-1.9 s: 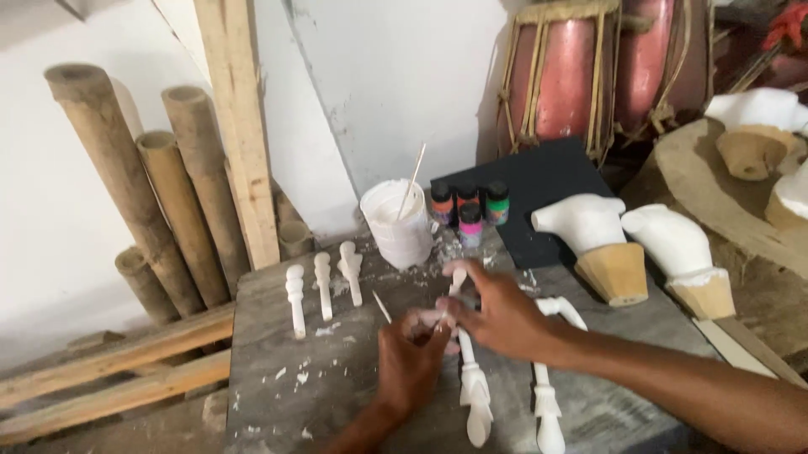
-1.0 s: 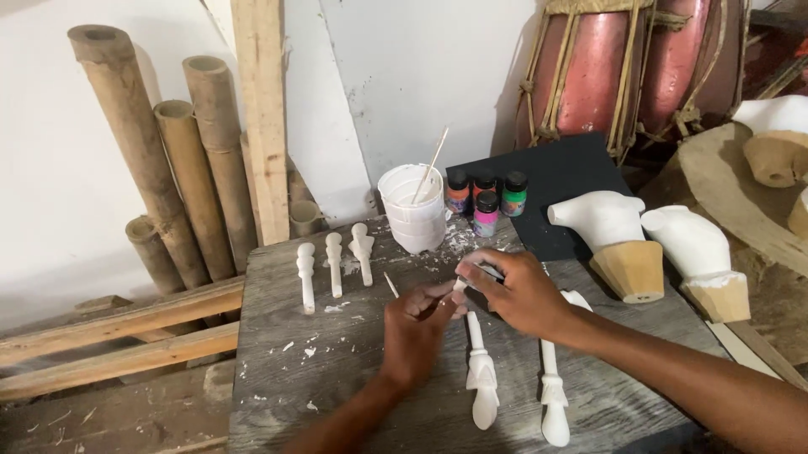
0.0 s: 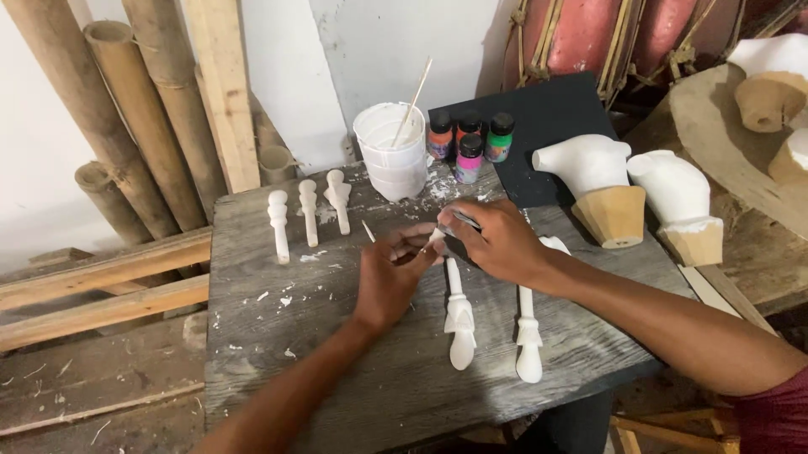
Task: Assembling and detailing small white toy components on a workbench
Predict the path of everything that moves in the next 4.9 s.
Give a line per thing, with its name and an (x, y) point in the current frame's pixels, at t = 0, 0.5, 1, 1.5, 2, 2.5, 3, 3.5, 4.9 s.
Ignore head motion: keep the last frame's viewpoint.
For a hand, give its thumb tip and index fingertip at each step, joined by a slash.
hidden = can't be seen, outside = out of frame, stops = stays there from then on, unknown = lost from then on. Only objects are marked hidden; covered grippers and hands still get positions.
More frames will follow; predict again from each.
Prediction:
small white carved peg: (433, 240) (444, 238) (444, 239) (462, 249) (399, 219) (319, 210) (256, 203) (258, 217) hidden
folded grey sandpaper: (465, 221) (472, 213) (513, 173) (492, 188) (492, 192) (491, 193) (491, 193) (491, 194) (501, 189)
left hand: (445, 241)/(435, 231) (445, 248)/(440, 241) (445, 248)/(439, 238) (451, 264)/(440, 257) (404, 240)/(399, 241) (351, 213)/(341, 203) (246, 222)/(244, 218) (246, 227)/(243, 229) (284, 200)/(267, 206)
right hand: (449, 217)/(446, 227) (453, 208)/(465, 243) (490, 160)/(485, 196) (469, 180)/(490, 209) (468, 180)/(490, 210) (470, 184)/(493, 209) (468, 184)/(488, 207) (465, 186)/(482, 206) (478, 179)/(491, 202)

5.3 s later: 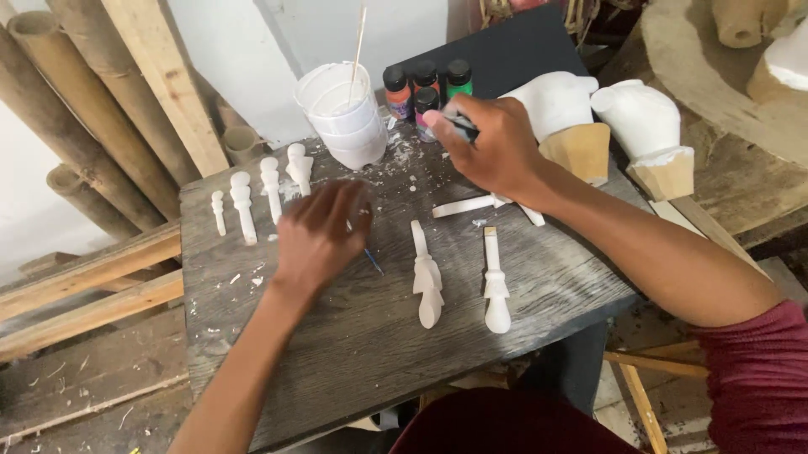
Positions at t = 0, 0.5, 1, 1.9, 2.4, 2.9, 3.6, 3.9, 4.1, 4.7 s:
folded grey sandpaper: (460, 124) (449, 134) (460, 125) (417, 179) (421, 170) (418, 188) (414, 188) (415, 189) (412, 188) (417, 161)
long white carved puppet arm: (480, 203) (480, 203) (454, 187) (362, 172) (367, 177) (371, 194) (371, 194) (371, 196) (366, 189) (360, 182)
left hand: (360, 200)/(364, 193) (450, 219)/(443, 199) (431, 194)/(438, 187) (324, 163)/(309, 154) (369, 180)/(358, 159) (388, 191)/(369, 167) (385, 189)/(368, 171) (384, 192)/(366, 172) (386, 190)/(360, 170) (371, 187)/(353, 179)
right hand: (431, 116)/(458, 139) (423, 123)/(450, 143) (431, 121)/(436, 134) (385, 217)/(391, 177) (392, 184)/(395, 174) (391, 202)/(388, 178) (389, 197)/(389, 180) (391, 201)/(391, 181) (387, 201)/(387, 180) (392, 164)/(395, 173)

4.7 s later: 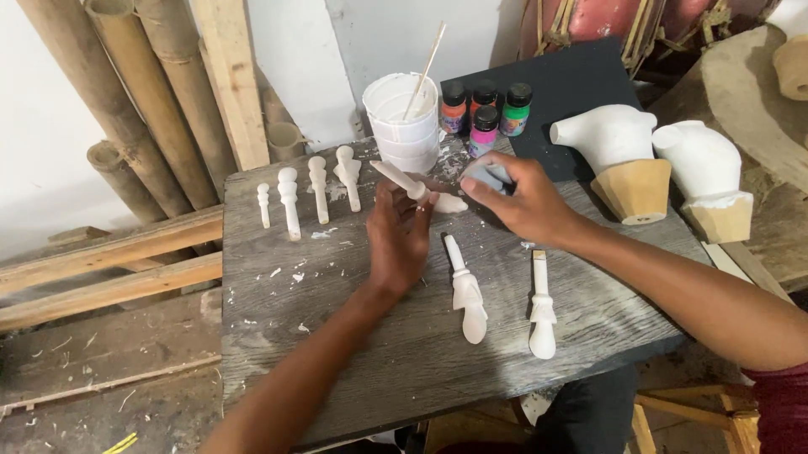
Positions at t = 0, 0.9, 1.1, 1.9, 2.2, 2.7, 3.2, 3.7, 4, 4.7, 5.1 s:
folded grey sandpaper: (486, 177) (490, 212) (486, 216) (485, 215) (498, 199) (495, 200) (501, 191) (505, 185) (485, 219) (491, 206) (489, 216)
long white carved puppet arm: (418, 190) (456, 199) (465, 196) (466, 199) stops
left hand: (433, 197)/(415, 187) (457, 220)/(453, 203) (460, 223)/(459, 209) (461, 225)/(458, 213) (463, 228)/(458, 213) (457, 226)/(452, 212) (458, 226)/(453, 214) (456, 225)/(452, 215) (460, 224)/(452, 215) (457, 224)/(448, 214) (458, 229)/(450, 224)
right hand: (462, 177)/(460, 186) (464, 198)/(483, 198) (461, 207)/(480, 206) (458, 205)/(481, 208) (470, 187)/(495, 193) (473, 186)/(493, 193) (475, 178)/(500, 186) (479, 173)/(505, 181) (460, 211)/(480, 213) (463, 201)/(487, 201) (460, 202)/(485, 206)

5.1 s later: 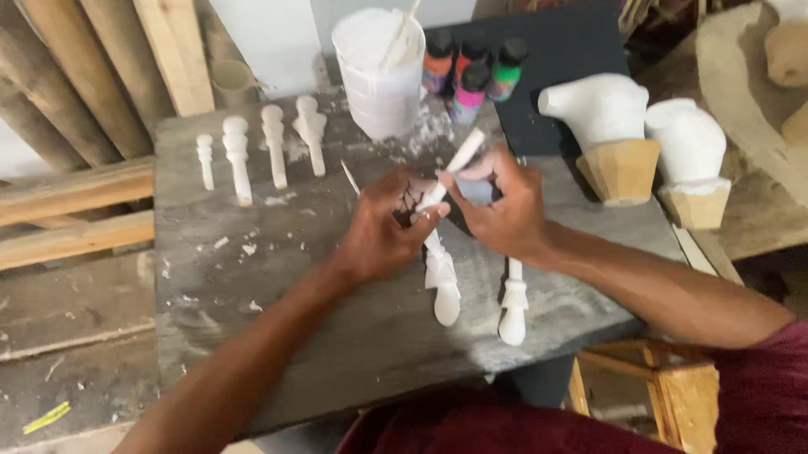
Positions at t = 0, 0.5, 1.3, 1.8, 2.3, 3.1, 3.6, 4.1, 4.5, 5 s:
folded grey sandpaper: (475, 190) (472, 189) (475, 178) (474, 169) (464, 173) (471, 165) (465, 177) (485, 142) (492, 140) (470, 166)
long white carved puppet arm: (448, 175) (447, 176) (443, 174) (439, 171) (437, 160) stops
left hand: (440, 203)/(432, 197) (441, 203)/(432, 190) (439, 201)/(427, 185) (437, 198)/(424, 184) (434, 192)/(420, 177) (437, 190)/(425, 176) stops
right hand: (443, 172)/(471, 179) (440, 177)/(468, 185) (445, 161)/(473, 170) (445, 158)/(472, 160) (436, 164)/(456, 163) (442, 154)/(467, 155) (428, 176)/(456, 172) (457, 129)/(476, 120) (461, 124)/(464, 107) (435, 154)/(454, 96)

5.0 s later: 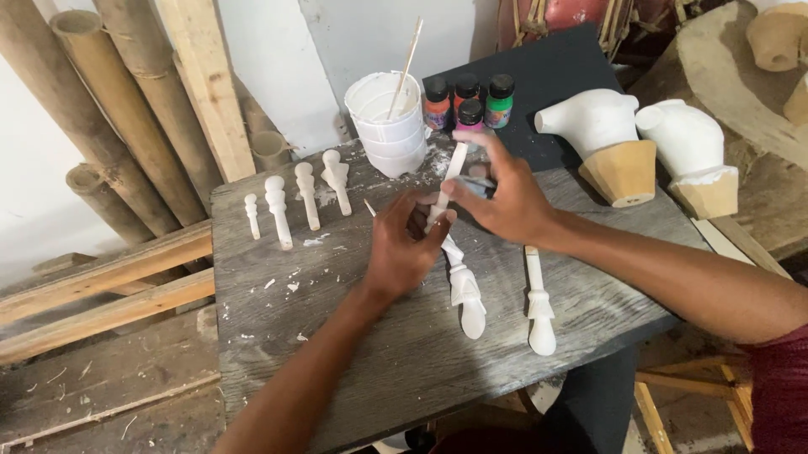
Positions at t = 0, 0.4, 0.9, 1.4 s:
folded grey sandpaper: (473, 188) (466, 198) (488, 164) (488, 168)
right hand: (441, 182)/(451, 131) (440, 193)/(443, 144) (461, 167)/(459, 156) (458, 173)/(458, 161)

